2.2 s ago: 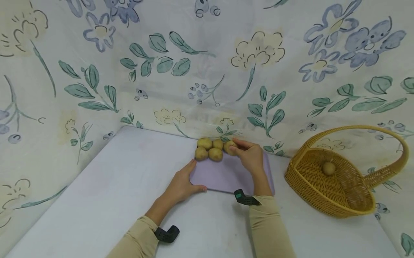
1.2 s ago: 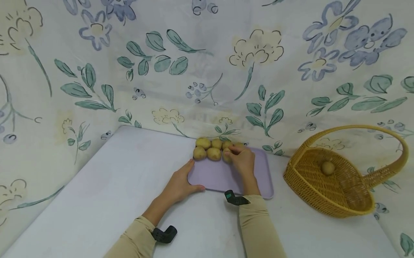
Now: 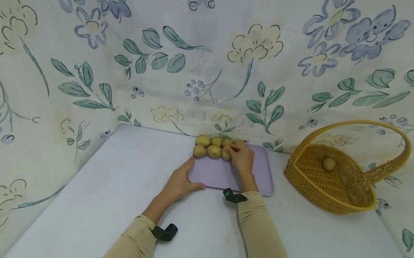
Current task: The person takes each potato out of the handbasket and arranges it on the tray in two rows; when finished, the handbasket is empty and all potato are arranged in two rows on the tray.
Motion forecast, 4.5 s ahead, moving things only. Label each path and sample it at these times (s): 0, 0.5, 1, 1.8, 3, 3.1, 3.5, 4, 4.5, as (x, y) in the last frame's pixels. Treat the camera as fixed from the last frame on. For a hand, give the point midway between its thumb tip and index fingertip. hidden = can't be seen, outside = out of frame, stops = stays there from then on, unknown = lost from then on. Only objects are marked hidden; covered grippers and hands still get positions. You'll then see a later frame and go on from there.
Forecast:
right hand: (224, 146) (224, 146) (224, 146) (235, 141) (324, 159) (326, 160) (330, 158) (329, 156) (327, 155)

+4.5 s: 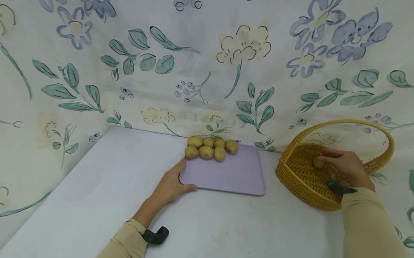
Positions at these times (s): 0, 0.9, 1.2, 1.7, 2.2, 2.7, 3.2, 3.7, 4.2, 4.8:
yellow-brown potato: (318, 163) (318, 162) (316, 162) (315, 162) (316, 159) (324, 155) (330, 151) (331, 153) (325, 156) (308, 153)
right hand: (317, 154) (314, 157) (312, 158) (311, 159) (312, 156) (322, 149) (329, 147) (332, 150) (326, 153) (309, 150)

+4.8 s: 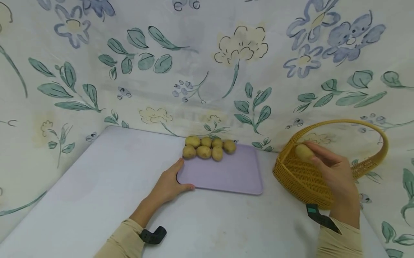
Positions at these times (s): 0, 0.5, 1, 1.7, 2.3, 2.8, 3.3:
yellow-brown potato: (304, 153) (278, 146) (255, 142) (240, 141) (234, 150) (229, 157) (229, 158)
right hand: (305, 150) (278, 144) (254, 139) (238, 140) (230, 148) (224, 155) (223, 158)

